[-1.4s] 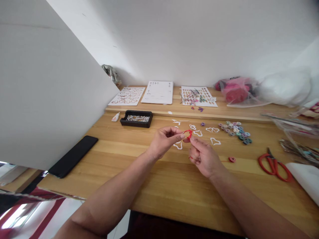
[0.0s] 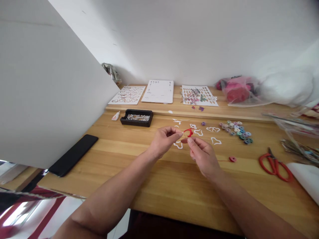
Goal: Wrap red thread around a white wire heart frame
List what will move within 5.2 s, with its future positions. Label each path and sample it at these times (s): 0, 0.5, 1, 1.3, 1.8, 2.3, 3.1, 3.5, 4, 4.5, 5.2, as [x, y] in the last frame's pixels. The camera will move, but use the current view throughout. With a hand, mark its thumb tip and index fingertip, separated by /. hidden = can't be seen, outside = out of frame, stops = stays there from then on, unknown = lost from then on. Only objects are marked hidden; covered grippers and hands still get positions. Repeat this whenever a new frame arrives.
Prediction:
wire heart frame wrapped in red thread: [189, 132] [183, 135] [194, 146] [185, 134] [194, 150] [184, 135] [192, 139] [186, 134] [194, 154] [185, 132] [192, 139]
left hand: [186, 133]/[181, 136] [176, 134]/[178, 137] [188, 143]/[185, 143] [179, 133]/[177, 134] [188, 146]/[185, 147] [178, 134]/[178, 136] [186, 136]/[181, 137] [178, 132]/[179, 134] [188, 148]/[188, 150] [176, 132]/[178, 133] [185, 135]/[181, 137]
right hand: [188, 138]/[183, 143] [185, 143]/[184, 145] [189, 141]/[190, 142] [181, 147]/[184, 152] [192, 136]/[194, 140] [182, 147]/[184, 152] [182, 147]/[185, 149] [183, 145]/[186, 150] [191, 139]/[193, 142] [181, 147]/[185, 152] [187, 143]/[189, 144]

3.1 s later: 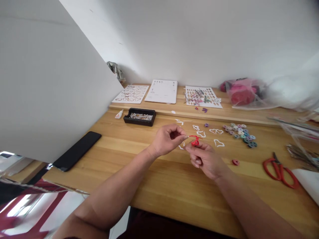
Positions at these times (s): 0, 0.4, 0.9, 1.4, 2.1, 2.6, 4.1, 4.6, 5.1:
wire heart frame wrapped in red thread: [195, 140] [189, 135] [197, 155] [188, 133] [195, 140] [194, 153] [200, 150] [188, 138] [200, 149]
left hand: [189, 137]/[184, 138] [181, 133]/[182, 135] [191, 149]/[190, 151] [179, 132]/[181, 134] [188, 136]/[184, 137] [186, 147]/[188, 150] [194, 147]/[189, 147] [181, 137]/[182, 139] [194, 147]/[189, 147]
right hand: [185, 147]/[188, 150] [186, 146]/[188, 151] [195, 140]/[196, 144] [184, 148]/[187, 153] [190, 143]/[192, 146] [195, 141]/[196, 145] [191, 143]/[195, 146] [188, 145]/[190, 150] [194, 143]/[196, 145]

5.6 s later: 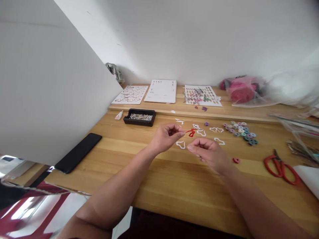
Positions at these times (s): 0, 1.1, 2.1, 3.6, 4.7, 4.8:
wire heart frame wrapped in red thread: [191, 132] [196, 135] [203, 152] [203, 149] [194, 147] [193, 147]
left hand: [186, 133]/[183, 134] [189, 137]/[186, 136] [193, 149]/[192, 149] [196, 148]/[191, 147] [189, 148]/[188, 149] [187, 146]/[187, 149]
right hand: [188, 146]/[191, 151] [189, 144]/[193, 147] [195, 141]/[197, 144] [193, 147]/[197, 147] [193, 142]/[195, 146] [193, 142]/[195, 145]

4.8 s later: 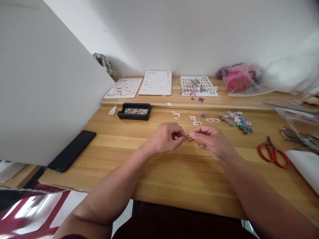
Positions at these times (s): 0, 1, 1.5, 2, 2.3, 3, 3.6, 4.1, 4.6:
wire heart frame wrapped in red thread: [190, 139] [193, 146] [195, 135] [187, 130] [193, 144] [189, 124] [196, 137] [189, 123] [192, 133]
left hand: [183, 137]/[184, 140] [184, 142]/[184, 144] [188, 133]/[184, 134] [179, 129]/[180, 132] [187, 140]/[187, 143] [182, 124]/[179, 126] [188, 135]/[186, 137] [183, 123]/[180, 125] [186, 131]/[183, 133]
right hand: [189, 133]/[191, 136] [192, 136]/[193, 139] [187, 137]/[190, 136] [185, 141]/[186, 146] [193, 131]/[194, 136] [183, 138]/[185, 144] [189, 121]/[190, 122] [189, 139]/[191, 143] [192, 119]/[191, 121]

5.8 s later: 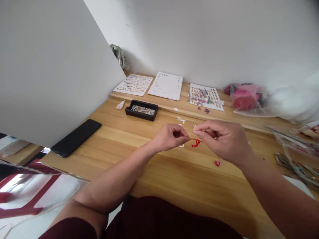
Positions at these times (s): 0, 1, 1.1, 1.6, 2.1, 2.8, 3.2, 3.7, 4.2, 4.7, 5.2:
wire heart frame wrapped in red thread: [196, 143] [193, 131] [193, 133] [197, 141] [202, 144] [196, 131] [196, 132] [194, 131] [193, 130] [196, 130] [198, 133]
left hand: [191, 139]/[188, 140] [188, 130]/[185, 132] [187, 131]/[185, 133] [189, 137]/[188, 140] [195, 141]/[192, 142] [190, 130]/[187, 130] [190, 130]/[187, 130] [189, 128]/[184, 130] [190, 128]/[186, 130] [190, 131]/[187, 132] [190, 136]/[188, 133]
right hand: [198, 131]/[195, 134] [189, 149]/[190, 153] [190, 151]/[190, 154] [191, 131]/[193, 135] [192, 126]/[195, 128] [192, 141]/[196, 145] [189, 144]/[190, 148] [188, 144]/[188, 141] [187, 134]/[195, 122] [187, 130]/[191, 134] [189, 132]/[194, 137]

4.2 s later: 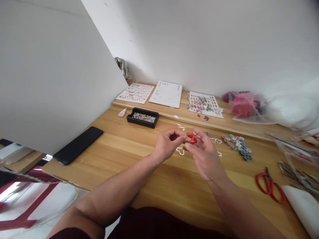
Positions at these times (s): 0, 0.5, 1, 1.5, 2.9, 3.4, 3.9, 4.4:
wire heart frame wrapped in red thread: [192, 138] [195, 138] [197, 140] [197, 144] [197, 147] [198, 149] [196, 150] [197, 147]
left hand: [189, 136]/[185, 137] [189, 139]/[186, 140] [189, 143]/[187, 140] [185, 147]/[189, 144] [186, 151]/[190, 147] [185, 152]/[191, 149] [184, 154]/[191, 152] [187, 151]/[188, 150]
right hand: [186, 142]/[194, 129] [186, 138]/[190, 142] [189, 140]/[194, 144] [189, 144]/[194, 150] [189, 147]/[192, 151] [189, 151]/[194, 155] [187, 154]/[194, 157] [189, 149]/[196, 153]

